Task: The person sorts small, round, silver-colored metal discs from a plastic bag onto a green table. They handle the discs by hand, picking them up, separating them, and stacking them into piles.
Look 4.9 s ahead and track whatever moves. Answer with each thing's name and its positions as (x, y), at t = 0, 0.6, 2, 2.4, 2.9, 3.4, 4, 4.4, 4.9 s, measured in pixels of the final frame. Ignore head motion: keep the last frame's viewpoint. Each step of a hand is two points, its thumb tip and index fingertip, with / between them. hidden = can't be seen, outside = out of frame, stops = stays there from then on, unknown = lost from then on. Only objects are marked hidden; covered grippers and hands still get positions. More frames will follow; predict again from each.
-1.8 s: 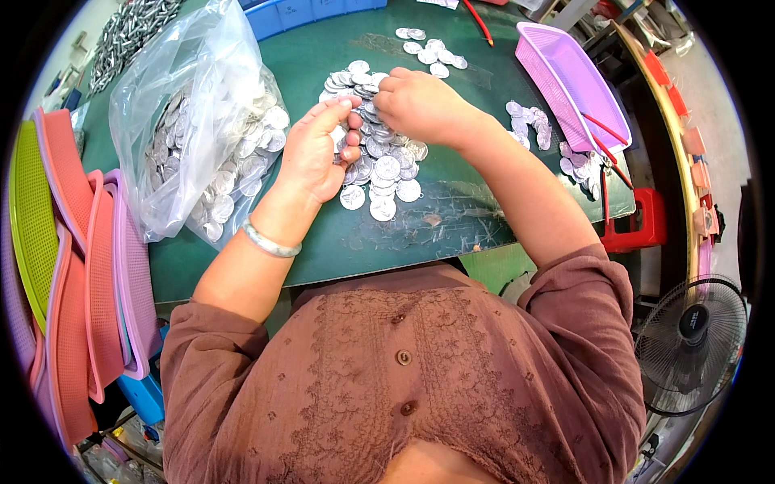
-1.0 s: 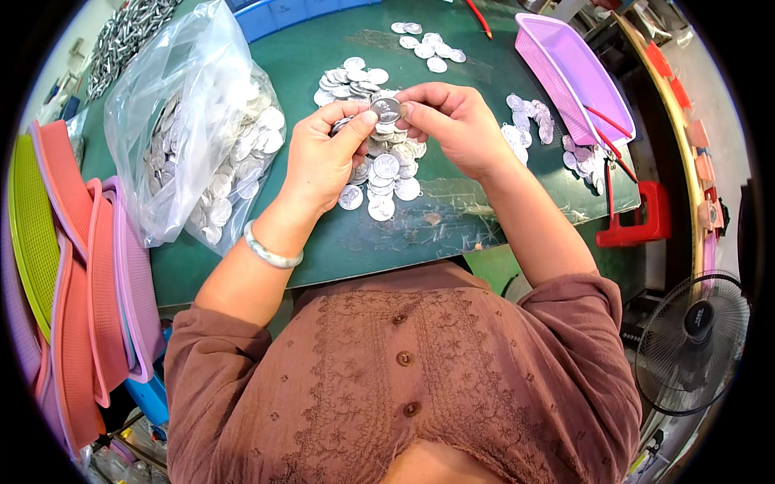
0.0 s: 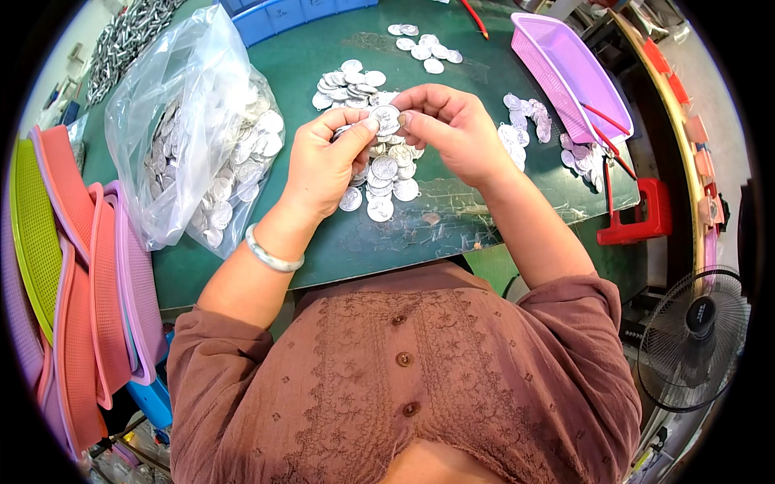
handful of silver discs: (344, 132) (349, 138) (352, 139) (353, 140) (357, 147) (359, 152) (370, 166) (346, 139) (343, 151)
silver metal disc: (385, 120) (391, 129) (396, 135) (395, 136) (398, 138) (403, 146) (412, 152) (497, 134) hidden
left hand: (372, 124)/(375, 121) (380, 134)/(383, 135) (383, 134)/(385, 134) (385, 138)/(391, 128) (388, 141)/(393, 125) (390, 145)/(393, 142) (385, 137)/(393, 151) (355, 120)/(366, 108) (354, 115)/(359, 119)
right hand: (405, 117)/(394, 107) (403, 118)/(398, 121) (409, 140)/(406, 137) (413, 149)/(412, 141) (416, 151)/(416, 145) (420, 153)/(416, 145) (431, 150)/(422, 152) (511, 130)/(515, 125) (398, 117)/(399, 102)

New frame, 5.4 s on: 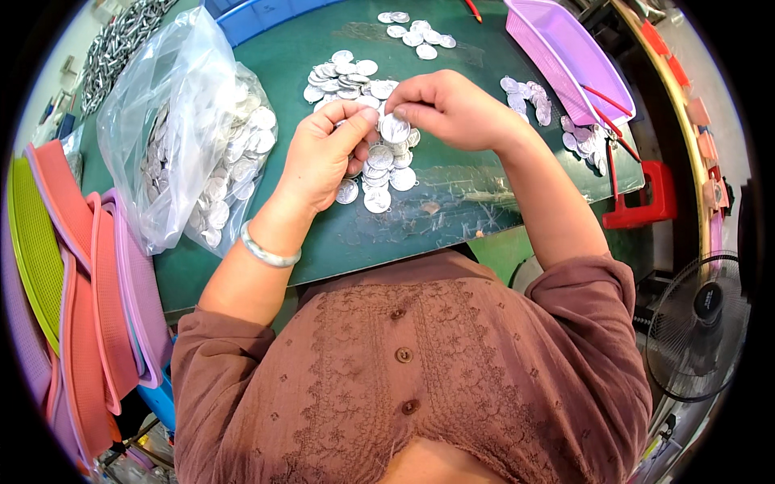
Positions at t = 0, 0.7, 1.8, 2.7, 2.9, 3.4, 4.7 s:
handful of silver discs: (343, 131) (348, 130) (348, 130) (348, 148) (347, 147) (347, 150) (350, 131)
silver metal disc: (394, 127) (394, 119) (394, 121) (377, 114) (375, 115) (373, 119) hidden
silver metal disc: hidden (382, 89) (382, 89) (382, 89) (389, 92) (410, 109) (393, 124)
left hand: (370, 116)/(375, 118) (376, 125)/(374, 116) (376, 126)/(375, 118) (353, 114)/(368, 111) (350, 110)/(370, 108) (354, 108)/(373, 107) (380, 127)/(380, 117)
right hand: (400, 114)/(395, 111) (413, 133)/(406, 130) (414, 132)/(410, 123) (388, 93)/(390, 79) (398, 93)/(403, 90) (416, 118)/(428, 113) (410, 132)/(409, 122)

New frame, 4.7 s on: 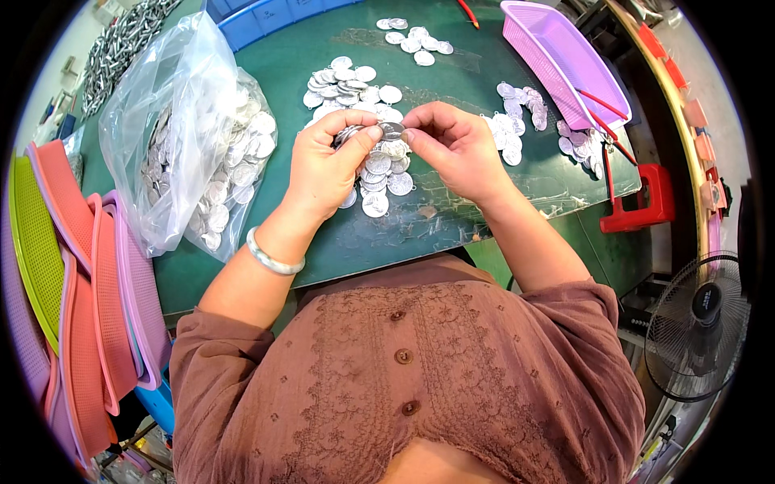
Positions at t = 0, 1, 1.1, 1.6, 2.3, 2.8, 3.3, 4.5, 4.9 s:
silver metal disc: (390, 129) (388, 146) (388, 149) (388, 156) (399, 138) (415, 136) hidden hidden hidden
left hand: (377, 132)/(377, 123) (380, 139)/(382, 138) (381, 140)/(383, 139) (379, 142)/(388, 142) (389, 148)/(390, 132) (384, 143)/(386, 127) (341, 113)/(354, 106) (380, 133)/(383, 132) (379, 133)/(381, 134)
right hand: (407, 138)/(406, 128) (405, 150)/(403, 146) (404, 152)/(401, 150) (405, 153)/(403, 150) (420, 152)/(417, 141) (437, 146)/(430, 134) (472, 116)/(478, 110) (408, 130)/(399, 123) (407, 132)/(400, 129)

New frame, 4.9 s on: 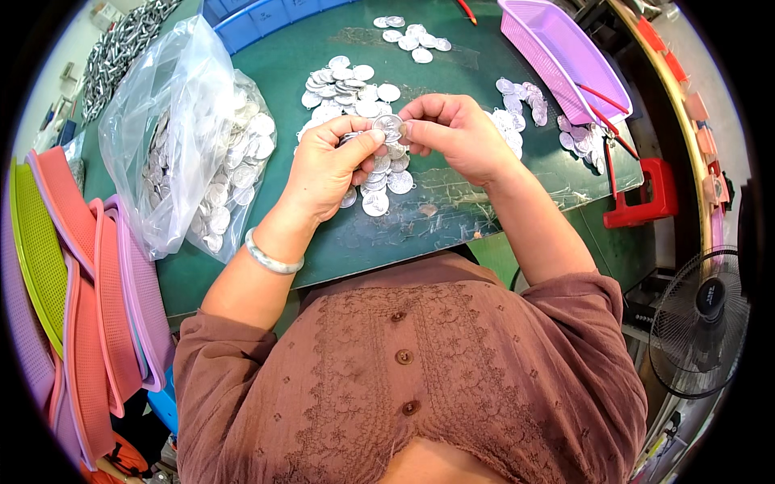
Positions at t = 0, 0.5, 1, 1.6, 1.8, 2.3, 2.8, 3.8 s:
handful of silver discs: (349, 139) (346, 140) (348, 143) (350, 138) (345, 153) (341, 154) (349, 155) (342, 134)
silver metal disc: (387, 128) (387, 127) (389, 129) (403, 96) (438, 45) stops
silver metal disc: (389, 92) (389, 92) (389, 92) (389, 92) (389, 92) (388, 91) (363, 123) (380, 129)
left hand: (378, 132)/(380, 132) (378, 134)/(382, 128) (380, 136)/(381, 126) (375, 128)/(382, 123) (355, 116)/(368, 111) (352, 119)/(356, 123) (360, 120)/(369, 130) (372, 128)/(379, 115)
right hand: (405, 130)/(399, 127) (403, 128)/(398, 123) (404, 130)/(403, 125) (415, 95)/(413, 99) (447, 45)/(446, 48) (400, 91)/(384, 79) (385, 134)/(388, 129) (405, 139)/(404, 132)

